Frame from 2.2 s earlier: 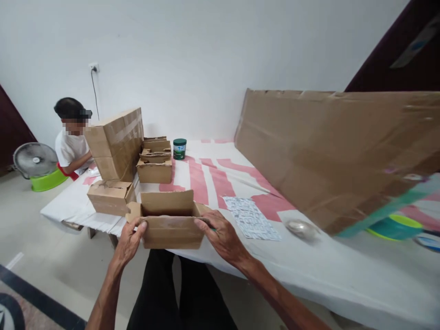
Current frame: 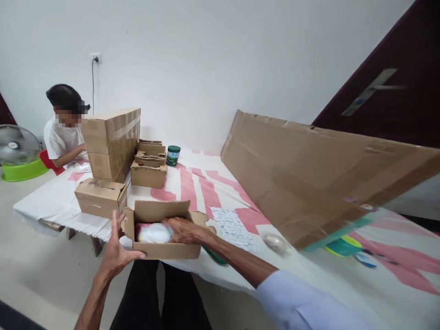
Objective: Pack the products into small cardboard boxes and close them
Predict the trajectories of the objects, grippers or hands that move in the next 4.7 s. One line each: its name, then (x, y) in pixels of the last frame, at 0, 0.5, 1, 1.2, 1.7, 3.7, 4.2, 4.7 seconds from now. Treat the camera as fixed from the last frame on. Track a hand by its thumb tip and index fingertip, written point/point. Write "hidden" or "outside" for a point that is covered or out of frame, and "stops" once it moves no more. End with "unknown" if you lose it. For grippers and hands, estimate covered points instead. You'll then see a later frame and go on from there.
open cardboard box with spread flaps: (165, 237) (169, 234) (178, 229) (178, 229) (178, 229) (172, 233) (168, 230) (162, 231)
white and pastel wet wipes pack: (155, 233) (175, 214) (177, 189) (172, 169) (164, 178) (155, 179) (152, 176) (154, 169)
left hand: (145, 251)/(117, 210) (151, 243)/(146, 206) (162, 193)/(149, 168) (159, 174)/(151, 163) (153, 187)/(149, 176) (148, 182)/(142, 172) (156, 190)/(152, 184) (146, 214)/(141, 202)
right hand: (169, 245)/(162, 230) (182, 220)/(173, 201) (194, 180)/(185, 173) (190, 169)/(177, 165) (177, 170)/(164, 172) (198, 219)/(190, 211) (201, 220)/(191, 211) (201, 214)/(190, 209)

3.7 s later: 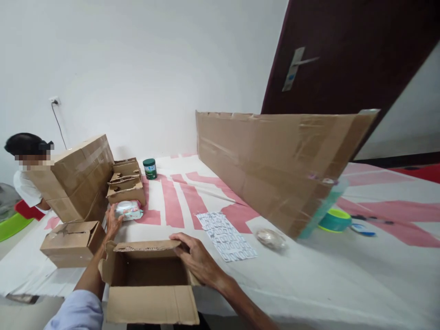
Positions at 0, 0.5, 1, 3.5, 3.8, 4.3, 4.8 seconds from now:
open cardboard box with spread flaps: (150, 278) (147, 273) (145, 274) (126, 200) stops
white and pastel wet wipes pack: (128, 211) (125, 207) (125, 200) hidden hidden hidden hidden
small taped cardboard box with black scribbles: (72, 244) (72, 244) (72, 244) (82, 246) (129, 260) (160, 261) (152, 272)
left hand: (126, 213)/(119, 203) (137, 218)/(133, 212) (123, 257)/(120, 240) (58, 240)/(49, 240) (103, 267)/(93, 249) (131, 290)/(124, 260) (124, 313)/(115, 276)
right hand: (176, 249)/(167, 241) (180, 248)/(168, 240) (179, 241)/(167, 237) (204, 273)/(205, 267) (204, 274)/(206, 267) (198, 264)/(196, 255) (205, 273)/(202, 265)

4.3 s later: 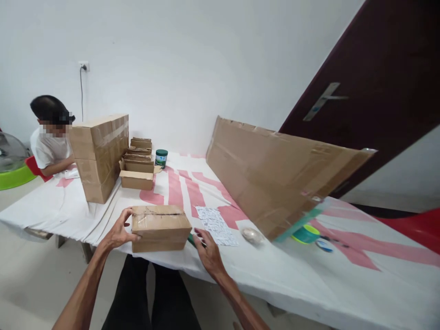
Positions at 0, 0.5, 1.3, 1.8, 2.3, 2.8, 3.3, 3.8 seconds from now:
green utility knife: (196, 241) (193, 240) (150, 217) (176, 208) (212, 231) (212, 241) (213, 257) (213, 257)
small taped cardboard box with black scribbles: (160, 228) (152, 234) (153, 236) (155, 232) stops
left hand: (141, 239)/(137, 218) (135, 252)/(129, 227) (135, 252)/(132, 222) (134, 247)/(131, 220) (134, 245)/(131, 211) (129, 220)/(131, 212) (137, 255)/(132, 210) (143, 254)/(124, 210)
right hand: (194, 234)/(192, 230) (195, 244)/(193, 239) (149, 218)/(151, 217) (174, 210)/(180, 211) (213, 234)/(209, 228) (181, 225)/(178, 211) (182, 252)/(176, 248) (175, 243)/(172, 230)

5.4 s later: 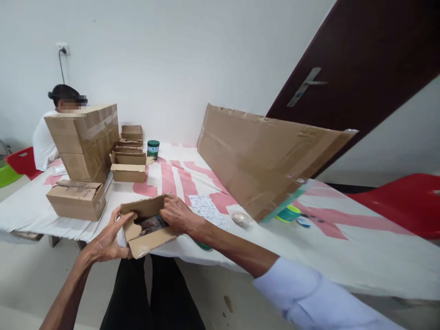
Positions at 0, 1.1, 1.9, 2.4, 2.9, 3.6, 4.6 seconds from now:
small taped cardboard box with black scribbles: (150, 228) (156, 225) (168, 242) stops
blue snack packet: (153, 224) (150, 218) (151, 200) (144, 177) (141, 185) (141, 174) (140, 175)
left hand: (132, 251)/(136, 214) (139, 242)/(131, 203) (139, 204)/(136, 193) (138, 185)/(130, 178) (132, 190)/(127, 187) (128, 177)/(124, 174) (131, 180)/(125, 172)
right hand: (163, 215)/(166, 219) (157, 210)/(159, 214) (180, 182)/(168, 192) (161, 173)/(159, 176) (156, 178)/(154, 184) (161, 170)/(158, 177) (160, 191)/(156, 181)

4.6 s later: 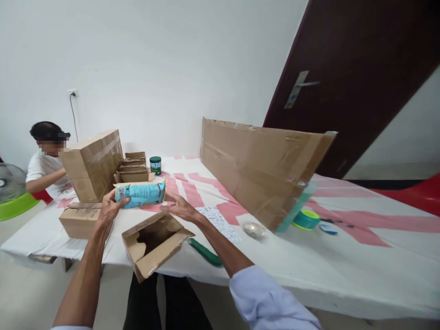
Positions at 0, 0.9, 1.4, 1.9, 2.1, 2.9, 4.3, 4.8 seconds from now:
small taped cardboard box with black scribbles: (155, 243) (165, 226) (163, 224) (162, 218) (161, 219) (159, 223) (160, 215) (159, 215)
left hand: (131, 199)/(128, 192) (131, 195)/(128, 195) (143, 200)/(139, 199) (144, 197)/(140, 197) (137, 211)/(138, 205) (138, 243)/(152, 233) (144, 227)/(149, 224) (143, 229)/(147, 226)
right hand: (159, 207)/(156, 198) (174, 226)/(173, 217) (174, 223)/(175, 216) (174, 220)/(174, 215) (172, 219)/(172, 215) (176, 239)/(171, 238) (223, 215)/(221, 220) (257, 215)/(260, 220)

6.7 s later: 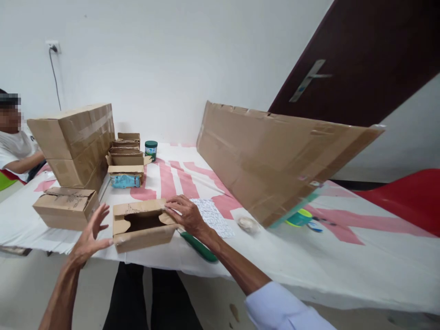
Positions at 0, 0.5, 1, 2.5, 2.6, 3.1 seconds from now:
small taped cardboard box with black scribbles: (143, 225) (151, 222) (150, 218) (149, 224) (147, 224) (147, 221)
left hand: (117, 235)/(110, 204) (149, 209)/(152, 204) (154, 202)/(158, 204) (158, 201)/(157, 207) (156, 200)/(156, 206) (157, 199)/(155, 204)
right hand: (166, 208)/(162, 209) (172, 204)/(169, 208) (170, 206)/(168, 202) (178, 185)/(178, 193) (191, 185)/(188, 191) (255, 211)/(251, 215)

